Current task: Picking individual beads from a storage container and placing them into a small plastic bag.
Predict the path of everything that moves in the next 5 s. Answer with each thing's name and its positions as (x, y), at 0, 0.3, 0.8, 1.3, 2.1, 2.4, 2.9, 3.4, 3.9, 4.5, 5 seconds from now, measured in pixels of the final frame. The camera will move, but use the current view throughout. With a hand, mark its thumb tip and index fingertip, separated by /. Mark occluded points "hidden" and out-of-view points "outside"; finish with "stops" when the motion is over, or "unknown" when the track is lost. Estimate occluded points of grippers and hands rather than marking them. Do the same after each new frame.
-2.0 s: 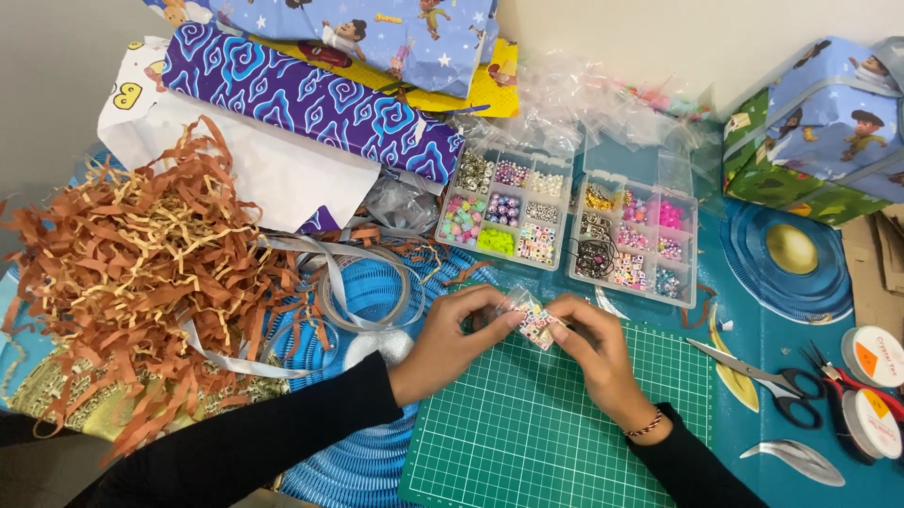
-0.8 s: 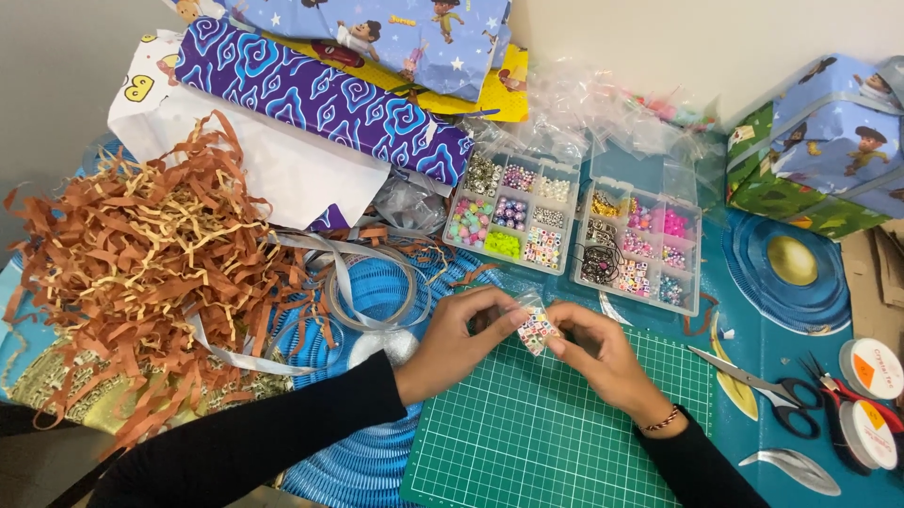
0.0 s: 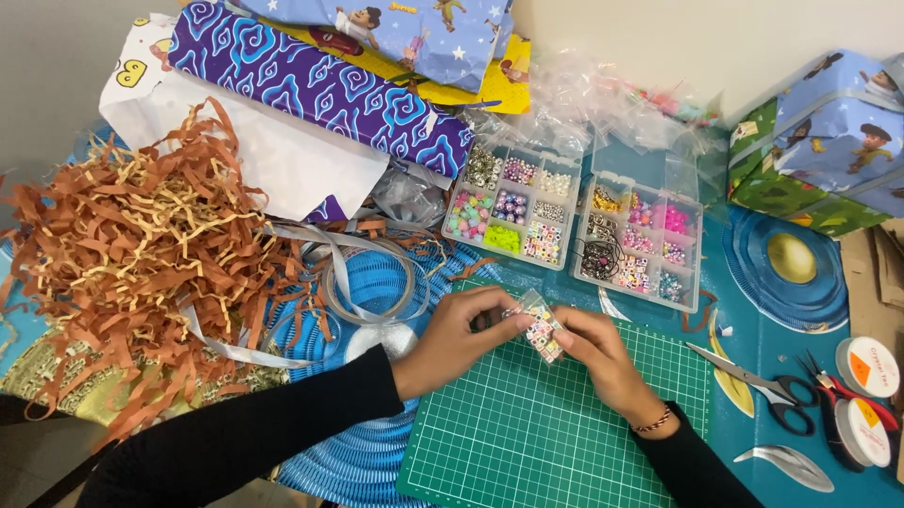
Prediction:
small clear plastic bag: (540, 327) (538, 327) (538, 326) (538, 328) (547, 360) (550, 366) (549, 323) (549, 318) (571, 340) (595, 326) (536, 340)
left hand: (530, 321)/(527, 324) (527, 321)/(521, 329) (528, 322)/(524, 328) (531, 337)/(526, 325) (532, 354)/(533, 349) (536, 363)/(528, 362) (537, 347)/(531, 335) (534, 336)/(534, 331) (509, 303)/(522, 322) (518, 316)/(528, 324) (541, 361)/(538, 327)
right hand: (554, 330)/(545, 351) (544, 340)/(529, 350) (543, 333)/(545, 356) (535, 338)/(533, 351) (537, 348)/(532, 330) (541, 353)/(534, 342) (539, 338)/(536, 346) (544, 331)/(542, 316) (589, 353)/(574, 349) (601, 317)/(598, 310) (541, 340)/(538, 323)

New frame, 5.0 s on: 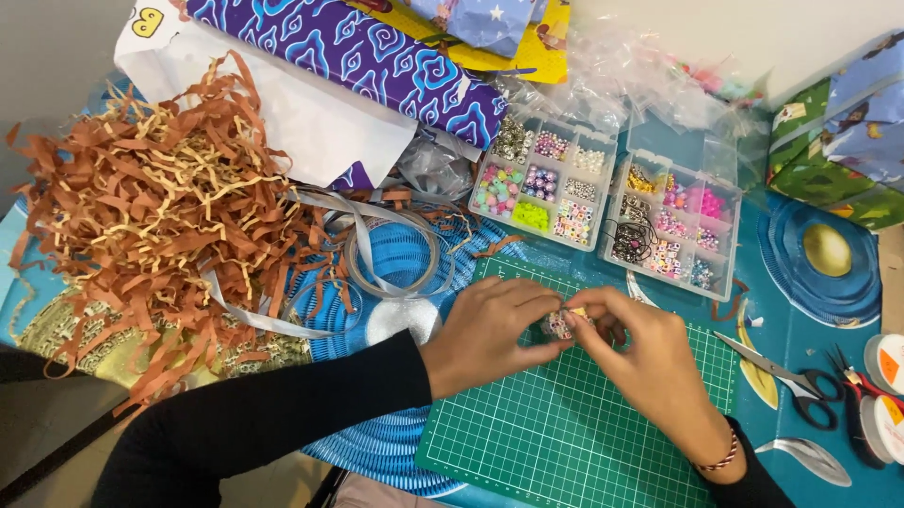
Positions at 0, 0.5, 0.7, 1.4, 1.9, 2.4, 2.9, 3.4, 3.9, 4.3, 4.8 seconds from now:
small clear plastic bag: (564, 322) (573, 313) (585, 312) (567, 314) (573, 288) (573, 290) (576, 289) (576, 307) (571, 311) (563, 297) (549, 304)
left hand: (568, 344)/(565, 309) (566, 354)/(573, 287) (566, 354)/(574, 285) (568, 347)/(564, 295) (563, 323)/(562, 283) (562, 321)/(561, 284) (562, 320)/(563, 283) (557, 333)/(567, 287) (568, 348)/(576, 272) (563, 326)/(572, 272) (562, 319)/(567, 283)
right hand: (570, 322)/(566, 305) (592, 313)/(584, 294) (602, 307)/(593, 293) (581, 309)/(572, 297) (537, 438)/(577, 417) (540, 434)/(558, 441) (868, 360)/(868, 342) (720, 360)/(713, 302) (594, 344)/(582, 306) (583, 326)/(598, 317) (568, 328)/(573, 314)

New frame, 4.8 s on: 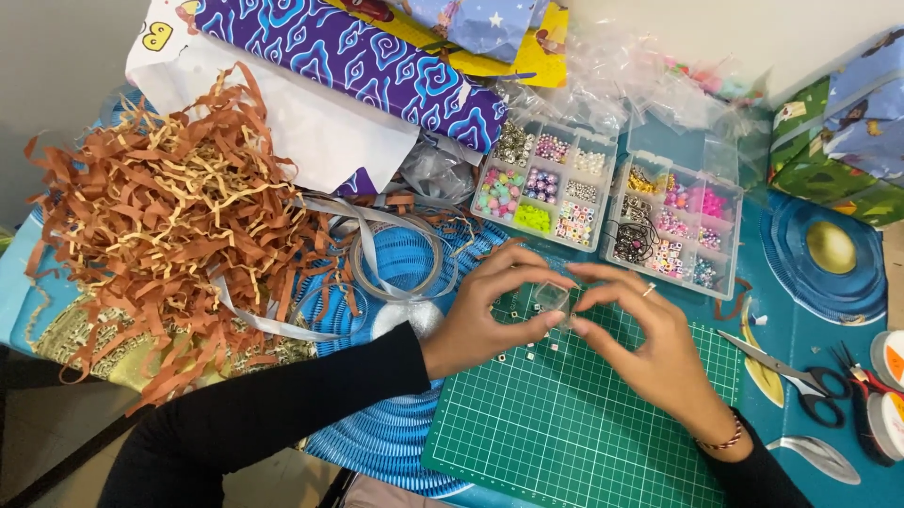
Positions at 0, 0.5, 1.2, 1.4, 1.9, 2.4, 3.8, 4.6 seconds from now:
small clear plastic bag: (551, 302) (554, 306) (564, 330) (561, 330) (565, 326) (553, 295) (549, 293) (561, 323)
left hand: (564, 316)/(569, 281) (563, 325)/(576, 286) (574, 358)/(584, 309) (576, 358)/(585, 309) (573, 355)/(583, 306) (560, 310)/(570, 277) (558, 309)/(569, 277) (572, 347)/(571, 307)
right hand: (571, 325)/(576, 312) (573, 332)/(568, 323) (597, 337)/(587, 317) (595, 344)/(582, 322) (604, 335)/(597, 320) (597, 343)/(590, 341) (558, 339)/(555, 320) (581, 321)/(583, 301)

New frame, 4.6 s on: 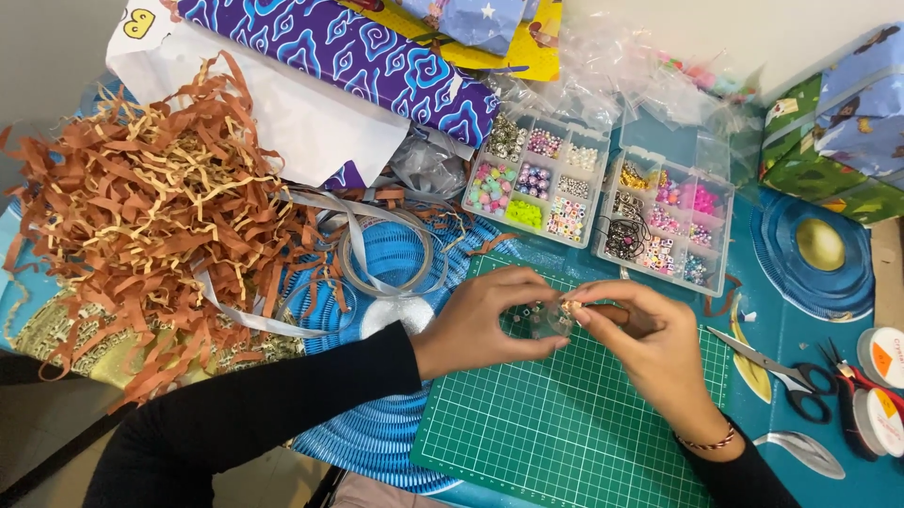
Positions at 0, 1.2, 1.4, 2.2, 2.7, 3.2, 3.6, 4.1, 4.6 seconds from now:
small clear plastic bag: (551, 319) (552, 310) (551, 313) (552, 315) (551, 314) (547, 301) (545, 297) (548, 311) (547, 311)
left hand: (562, 344)/(561, 304) (559, 330)/(576, 293) (559, 334)/(575, 288) (562, 337)/(577, 291) (561, 339)/(576, 291) (557, 321)/(568, 278) (557, 315)/(569, 275) (560, 333)/(570, 291) (560, 335)/(566, 293)
right hand: (571, 317)/(573, 297) (600, 333)/(603, 334) (603, 324)/(608, 312) (631, 295)/(620, 285) (609, 315)/(613, 328) (585, 327)/(586, 293) (553, 340)/(555, 331) (584, 333)/(582, 321) (565, 327)/(566, 309)

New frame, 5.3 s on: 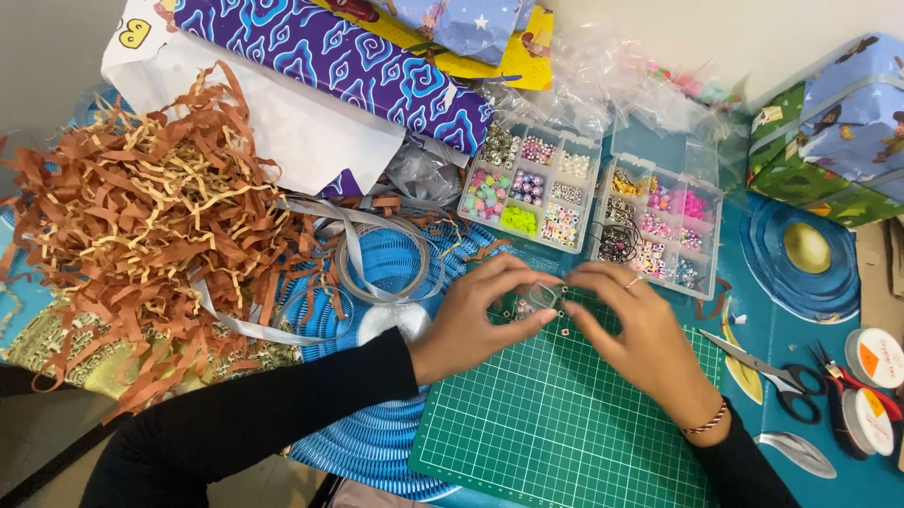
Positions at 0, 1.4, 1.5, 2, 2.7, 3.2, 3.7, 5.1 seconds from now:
small clear plastic bag: (537, 299) (546, 316) (539, 303) (514, 274) (542, 312) (526, 283) (541, 308) (541, 317)
left hand: (550, 318)/(553, 283) (555, 338)/(556, 297) (553, 323)/(561, 290) (515, 273)/(535, 256) (553, 328)/(563, 291) (530, 288)/(546, 264) (555, 326)/(561, 288) (556, 337)/(558, 297)
right hand: (568, 306)/(567, 285) (572, 318)/(567, 306) (589, 307)/(584, 290) (475, 374)/(467, 348) (567, 320)/(572, 318) (521, 340)/(511, 324) (585, 305)/(581, 298) (571, 315)/(564, 308)

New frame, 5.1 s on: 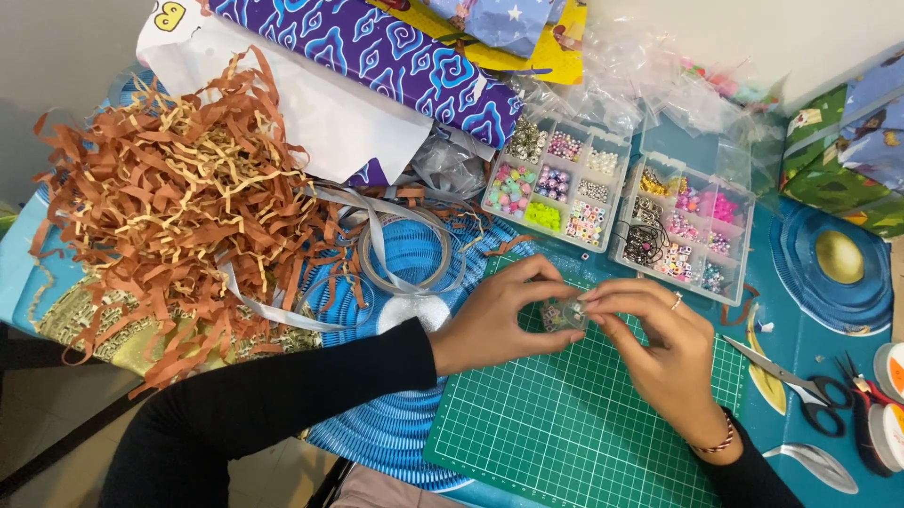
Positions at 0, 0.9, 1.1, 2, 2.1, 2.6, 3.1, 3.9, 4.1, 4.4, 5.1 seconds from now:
small clear plastic bag: (564, 315) (561, 300) (562, 306) (563, 308) (566, 315) (554, 290) (532, 279) (548, 286) (558, 298) (558, 301) (559, 305)
white cube letter bead: hidden hidden hidden hidden hidden hidden hidden (611, 270) (595, 293) (581, 287) hidden
left hand: (579, 335)/(582, 295) (576, 319)/(580, 288) (577, 324)/(580, 290) (577, 328)/(588, 298) (578, 336)/(589, 302) (563, 296)/(576, 276) (534, 263)/(558, 258) (563, 300)/(569, 268) (573, 313)/(582, 282) (574, 319)/(579, 287) (575, 324)/(583, 294)
right hand: (595, 314)/(589, 306) (601, 278)/(592, 278) (614, 276)/(612, 275) (624, 298)/(613, 297) (611, 314)/(604, 311) (609, 300)/(615, 284) (487, 347)/(492, 314) (608, 276)/(618, 261) (596, 302)/(602, 285) (598, 304)/(588, 288) (604, 301)/(594, 291)

